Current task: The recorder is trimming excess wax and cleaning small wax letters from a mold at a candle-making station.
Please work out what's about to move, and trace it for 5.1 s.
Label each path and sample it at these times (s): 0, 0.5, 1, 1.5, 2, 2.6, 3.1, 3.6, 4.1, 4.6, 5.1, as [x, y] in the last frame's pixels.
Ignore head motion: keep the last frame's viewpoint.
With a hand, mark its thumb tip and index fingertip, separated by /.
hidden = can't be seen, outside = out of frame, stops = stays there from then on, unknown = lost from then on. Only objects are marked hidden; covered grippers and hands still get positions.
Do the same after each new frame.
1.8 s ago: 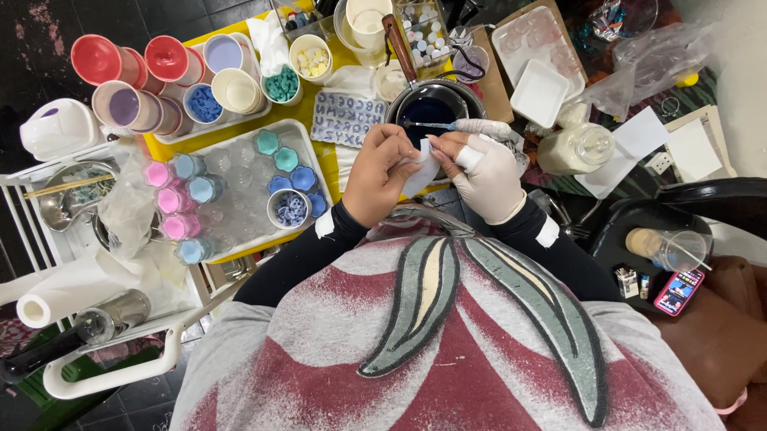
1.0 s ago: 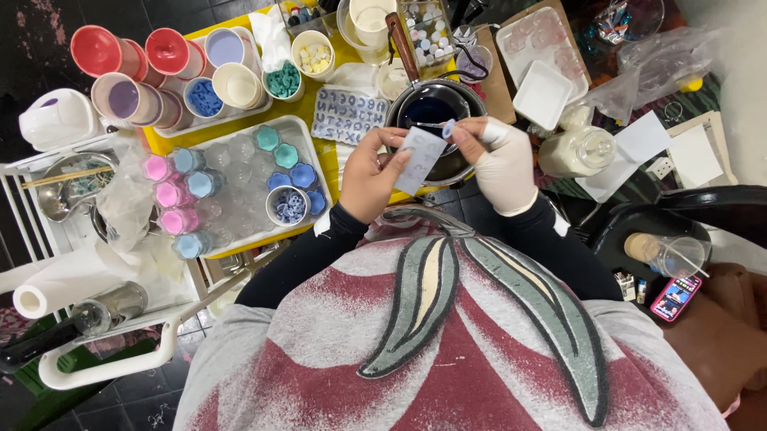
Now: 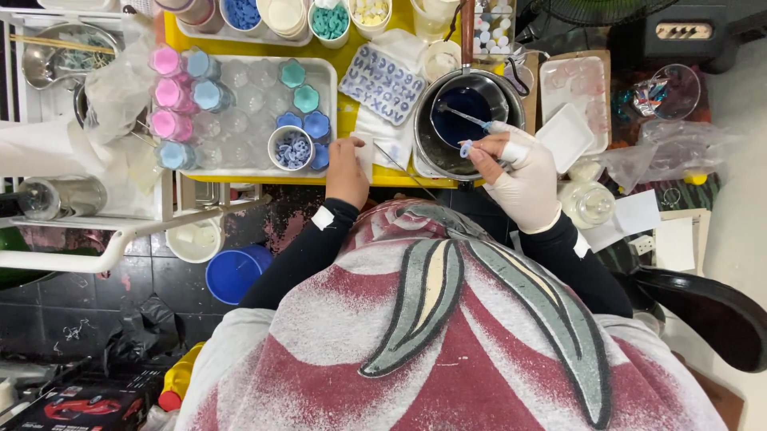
small white silicone number mold: [363, 156] [369, 158] [378, 161] [378, 161] [378, 161] hidden hidden hidden hidden hidden hidden
small blue wax number: [466, 148] [471, 137] [487, 132] [485, 135] [481, 137] [471, 145] [468, 145] [468, 143] [491, 162] [499, 162] [504, 158]
left hand: [355, 160]/[357, 140] [390, 147]/[384, 143] [473, 136]/[479, 135] [481, 137]/[478, 136] [473, 141]/[472, 144] [464, 147]/[460, 151] [459, 146]/[458, 150] [459, 147]/[460, 151] [482, 162]/[478, 156] [491, 162]/[488, 161] [485, 163]/[499, 152]
right hand: [471, 154]/[470, 149] [478, 144]/[475, 139] [493, 142]/[489, 133] [497, 134]/[489, 135] [502, 128]/[513, 118] [496, 136]/[512, 125] [493, 142]/[511, 138] [494, 154]/[514, 129] [486, 178]/[498, 154] [488, 171]/[512, 160] [497, 169]/[514, 162]

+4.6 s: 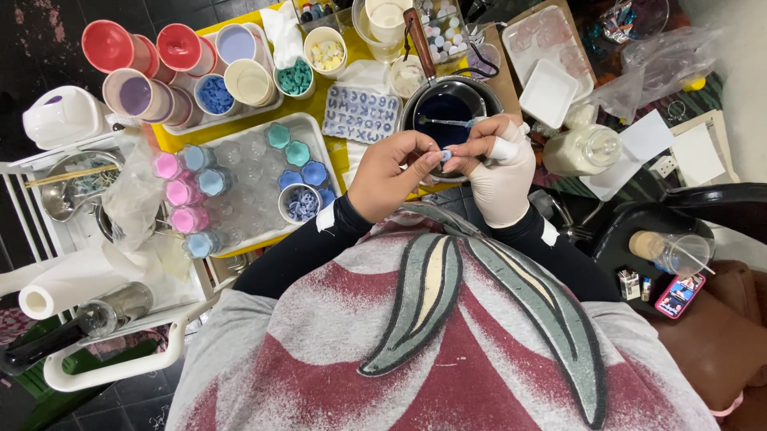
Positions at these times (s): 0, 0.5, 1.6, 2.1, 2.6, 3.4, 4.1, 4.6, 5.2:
small blue wax number: [445, 156] [447, 151] [436, 163] [453, 160] [447, 164] [420, 137] [484, 111] [470, 128] [456, 145]
left hand: [438, 158]/[437, 157] [432, 160]/[443, 147] [433, 172]/[441, 158] [449, 170]/[456, 146] [444, 168]/[452, 150] [402, 138]/[432, 131] [398, 109]/[432, 80] [377, 85]/[435, 68] [384, 104]/[419, 76]
right hand: [437, 166]/[454, 151] [444, 162]/[453, 153] [444, 162]/[455, 160] [468, 159]/[447, 157] [455, 164]/[451, 168] [441, 150]/[446, 122] [484, 117]/[492, 111] [443, 174]/[447, 164] [459, 148]/[466, 146]

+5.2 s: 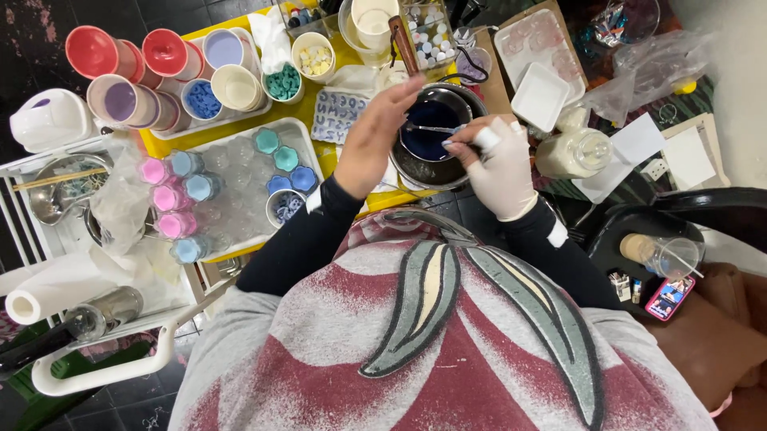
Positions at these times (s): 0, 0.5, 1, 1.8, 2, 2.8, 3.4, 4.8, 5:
small white silicone number mold: hidden hidden [359, 200] [358, 194] [358, 193] [362, 184] [367, 180] [349, 168] [352, 154]
small blue wax number: [447, 144] [395, 185] hidden hidden hidden hidden hidden hidden hidden
left hand: [374, 101]/[410, 74] [393, 193]/[396, 172] [312, 216]/[301, 208] [366, 191]/[340, 166] [364, 189]/[335, 157] [357, 178]/[355, 161] [370, 174]/[372, 146] [338, 160]/[330, 141] [331, 159]/[318, 122]
right hand: [450, 146]/[457, 144] [402, 183]/[407, 178] [420, 164]/[426, 157] [434, 158]/[442, 154] [431, 157]/[439, 155] [391, 172]/[389, 150] [391, 169]/[389, 158] [416, 114]/[422, 109] [427, 139]/[420, 130]

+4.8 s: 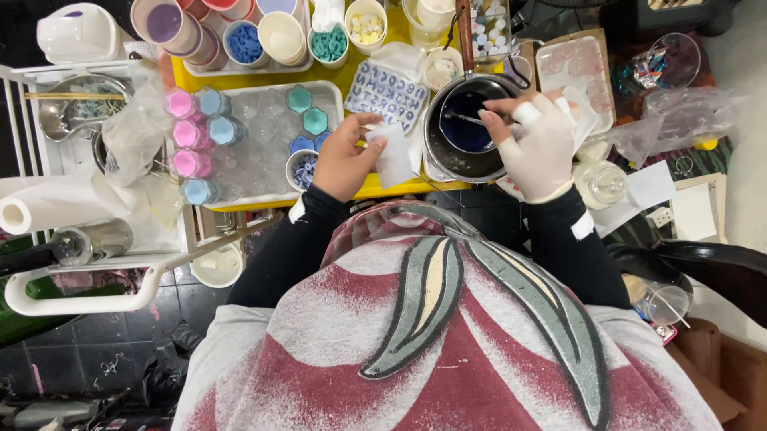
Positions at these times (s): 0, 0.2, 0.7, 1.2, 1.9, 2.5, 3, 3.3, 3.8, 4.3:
small white silicone number mold: [391, 154] [401, 141] [414, 153] [438, 133] [471, 115] [433, 112] [433, 109] [370, 137] [368, 168] hidden
left hand: [383, 143]/[380, 123] [382, 142]/[376, 100] [401, 160]/[410, 128] [427, 147]/[435, 111] [460, 123]/[470, 86] [423, 124]/[422, 86] [426, 123]/[426, 89] [364, 136]/[345, 100] [366, 153]/[365, 145] [379, 128]/[373, 124]
right hand: [482, 115]/[489, 112] [490, 143]/[482, 132] [448, 164]/[460, 118] [463, 147]/[477, 104] [492, 141]/[512, 96] [473, 135]/[474, 128] [472, 146]/[474, 121] [467, 139]/[472, 135] [461, 143]/[468, 138] [468, 146]/[476, 142]

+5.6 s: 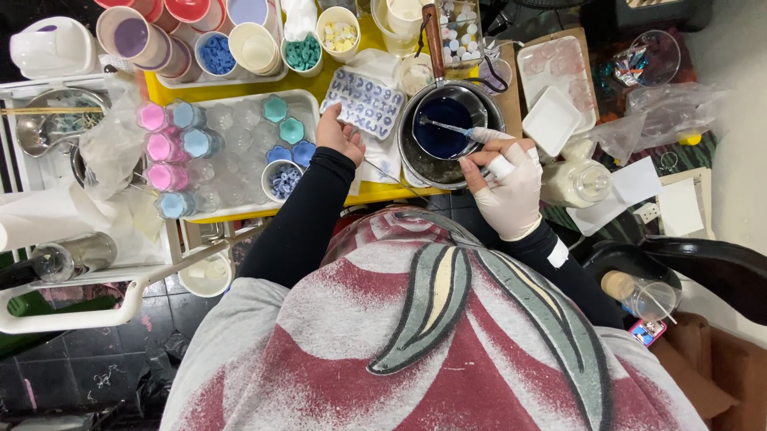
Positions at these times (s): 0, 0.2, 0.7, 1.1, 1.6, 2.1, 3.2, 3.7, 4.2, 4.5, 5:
silicone alphabet mold with blue letters: [363, 102] [361, 99] [356, 105] [327, 126] [345, 158] [367, 162] [370, 145] [382, 130] [448, 127] [459, 132] [480, 150]
small blue wax letter V: hidden hidden hidden hidden hidden hidden hidden [415, 180] [428, 183] [435, 184] [438, 191]
left hand: [336, 105]/[346, 120] [343, 100]/[351, 112] [356, 102]/[345, 107] [332, 133]/[314, 118] [378, 160]/[343, 111] [360, 155]/[362, 126] [358, 179]/[373, 142] [391, 174]/[386, 124] [402, 173]/[398, 109] [408, 177]/[391, 107] [410, 178]/[404, 112]
right hand: [462, 162]/[468, 161] [462, 163]/[468, 162] [465, 167]/[473, 168] [468, 159]/[475, 159] [429, 162]/[435, 105] [437, 167]/[447, 119] [455, 162]/[455, 114] [435, 196]/[480, 106] [431, 197]/[483, 130] [429, 203]/[460, 152] [426, 196]/[436, 177]

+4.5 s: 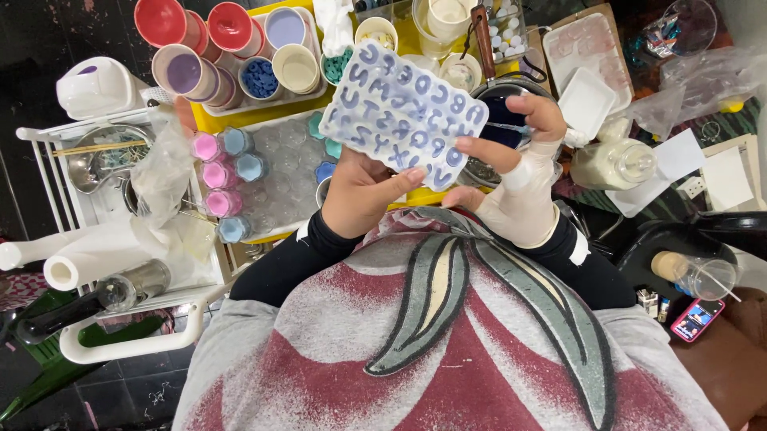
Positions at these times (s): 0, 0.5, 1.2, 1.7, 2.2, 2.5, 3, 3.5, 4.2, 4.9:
silicone alphabet mold with blue letters: [404, 116] [417, 121] [415, 124] [419, 117] [451, 115] [439, 107] [378, 105] [386, 119] [391, 126] [406, 131]
small blue wax letter V: [442, 177] [446, 184] [444, 182] hidden hidden hidden [483, 135] [465, 138] hidden hidden
left hand: [415, 174]/[393, 107] [416, 174]/[406, 111] [416, 169]/[406, 111] [421, 161]/[410, 105] [442, 148]/[457, 119] [437, 147]/[439, 103] [398, 152]/[373, 108] [400, 164]/[382, 119] [398, 168]/[385, 118] [411, 172]/[405, 123]
right hand: [438, 197]/[462, 144] [435, 190]/[442, 170] [438, 191]/[444, 175] [438, 186]/[443, 175] [452, 172]/[456, 163] [457, 168]/[461, 167] [474, 146]/[480, 133] [467, 147]/[472, 137] [472, 134]/[481, 122] [436, 183]/[431, 163]

